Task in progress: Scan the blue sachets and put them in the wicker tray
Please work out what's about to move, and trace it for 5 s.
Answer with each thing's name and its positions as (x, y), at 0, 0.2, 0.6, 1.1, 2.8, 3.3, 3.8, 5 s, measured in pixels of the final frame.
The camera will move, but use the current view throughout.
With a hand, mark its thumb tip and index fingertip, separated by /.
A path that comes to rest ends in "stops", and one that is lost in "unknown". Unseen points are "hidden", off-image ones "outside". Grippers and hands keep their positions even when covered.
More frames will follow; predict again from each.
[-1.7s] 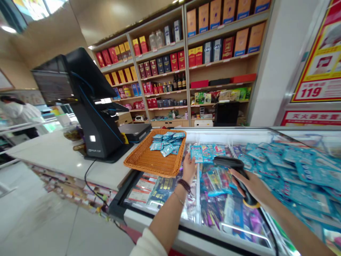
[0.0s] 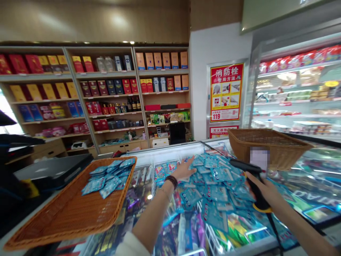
black and yellow barcode scanner: (254, 179) (232, 175) (186, 176) (181, 187) (181, 191) (229, 178) (253, 182) (183, 188)
blue sachet: hidden hidden (115, 183) hidden (147, 180) (176, 170) (204, 162) hidden
left hand: (196, 170)/(194, 160) (172, 170)/(172, 160) (111, 188)/(113, 180) unknown
right hand: (240, 172)/(247, 179) (222, 170)/(225, 174) (179, 173)/(183, 179) (173, 185)/(177, 190) (173, 188)/(178, 196) (219, 172)/(224, 178) (242, 175)/(245, 181) (176, 184)/(181, 191)

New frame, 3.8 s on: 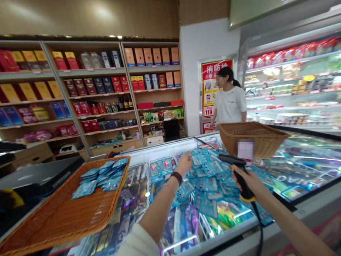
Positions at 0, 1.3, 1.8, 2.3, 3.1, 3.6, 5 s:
black and yellow barcode scanner: (239, 171) (176, 183) (172, 185) (175, 184) (172, 189) (173, 188) (205, 169)
blue sachet: (85, 189) (86, 190) (98, 183) (115, 174) (137, 180) (136, 180) hidden
left hand: (193, 160)/(193, 156) (91, 192)/(85, 188) unknown
right hand: (229, 166)/(233, 171) (169, 179)/(175, 186) (165, 183)/(171, 191) (167, 181)/(172, 187) (163, 186)/(168, 193) (165, 185)/(170, 192) (197, 164)/(198, 169)

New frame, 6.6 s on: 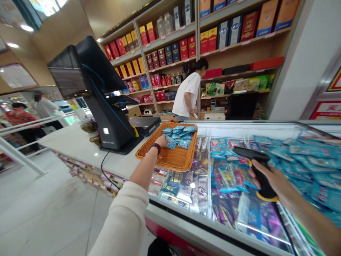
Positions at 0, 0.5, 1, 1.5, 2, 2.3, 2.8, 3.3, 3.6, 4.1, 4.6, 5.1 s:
black and yellow barcode scanner: (259, 167) (266, 169) (265, 172) (259, 174) (259, 174) (294, 170) outside outside outside (255, 161) (254, 166) (262, 165)
blue sachet: (171, 143) (199, 140) (214, 147) (211, 147) (209, 146) (212, 147) (265, 141) (287, 149) hidden hidden hidden hidden
blue sachet: hidden hidden hidden hidden hidden hidden hidden hidden hidden (184, 143) (183, 137) (217, 146)
left hand: (170, 143)/(168, 140) (199, 141)/(194, 136) (217, 152)/(209, 145) (212, 150)/(205, 144) (211, 150)/(204, 144) (211, 150)/(208, 150) (256, 143)/(251, 138) (291, 138)/(291, 132) (213, 136)/(215, 132) (182, 144)/(178, 141) (181, 141)/(179, 140) (219, 150)/(214, 150)
right hand: (249, 160)/(252, 169) (256, 162)/(258, 169) (254, 164)/(255, 174) (249, 167)/(249, 177) (249, 166)/(250, 176) (281, 159)/(281, 168) outside outside outside (246, 155)/(247, 161) (243, 158)/(247, 166) (252, 158)/(254, 165)

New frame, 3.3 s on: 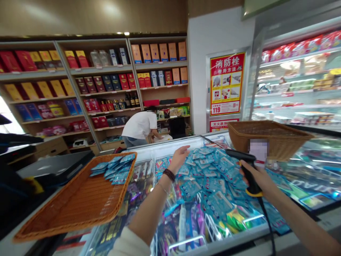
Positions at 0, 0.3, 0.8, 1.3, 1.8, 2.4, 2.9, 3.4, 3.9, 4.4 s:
black and yellow barcode scanner: (247, 167) (214, 163) (173, 177) (173, 181) (178, 178) (175, 182) (174, 184) (174, 183) (214, 166) (253, 165)
blue sachet: hidden hidden (122, 178) (119, 171) (152, 171) (151, 174) (150, 174) (150, 174) (159, 172) (201, 157)
left hand: (190, 152)/(190, 147) (148, 162)/(150, 157) (119, 180)/(116, 177) (117, 178)/(115, 176) (153, 175)/(150, 176) (152, 181)/(150, 179) (152, 181)/(150, 179) (152, 180)/(150, 179) (160, 175)/(156, 173) (201, 156)/(196, 151)
right hand: (236, 161)/(240, 167) (206, 159)/(208, 163) (166, 174)/(171, 178) (165, 178)/(171, 182) (171, 175)/(175, 180) (167, 180)/(170, 185) (167, 181)/(169, 186) (167, 181)/(170, 187) (206, 160)/(209, 165) (242, 159)/(244, 164)

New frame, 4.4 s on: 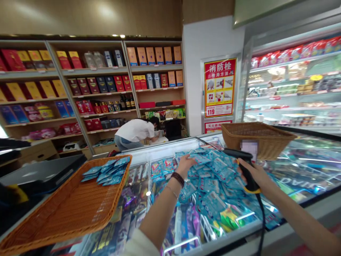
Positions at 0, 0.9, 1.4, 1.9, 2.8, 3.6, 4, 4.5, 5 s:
black and yellow barcode scanner: (244, 165) (171, 175) (170, 179) (169, 180) (173, 182) (169, 187) (189, 173) (240, 167) (229, 166)
blue sachet: hidden hidden (115, 177) (100, 192) (144, 175) (143, 176) (151, 174) (189, 156) (188, 156)
left hand: (196, 158)/(192, 152) (110, 183)/(108, 178) (113, 177)/(101, 176) (93, 196)/(88, 183) (147, 177)/(145, 179) (145, 179)/(145, 180) (152, 178)/(151, 180) (190, 159)/(188, 158) (184, 149)/(184, 145)
right hand: (234, 159)/(236, 164) (163, 173)/(168, 178) (161, 179)/(169, 182) (161, 179)/(167, 183) (165, 180)/(172, 187) (162, 186)/(171, 196) (182, 171)/(188, 177) (231, 161)/(236, 167) (219, 162)/(225, 167)

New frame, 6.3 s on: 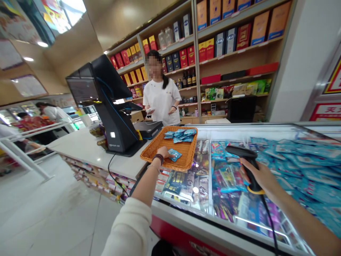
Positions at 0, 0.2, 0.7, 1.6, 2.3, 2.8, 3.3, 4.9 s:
black and yellow barcode scanner: (247, 163) (248, 164) (250, 164) (240, 165) (254, 161) outside outside hidden
blue sachet: (174, 154) (174, 149) (208, 145) (213, 153) (210, 150) (264, 142) (278, 148) hidden
left hand: (175, 157)/(169, 153) (174, 152)/(171, 148) (210, 147)/(207, 143) (214, 159)/(215, 151) (212, 157)/(210, 153) (264, 147)/(258, 144) (268, 147)/(277, 143) (209, 143)/(207, 142)

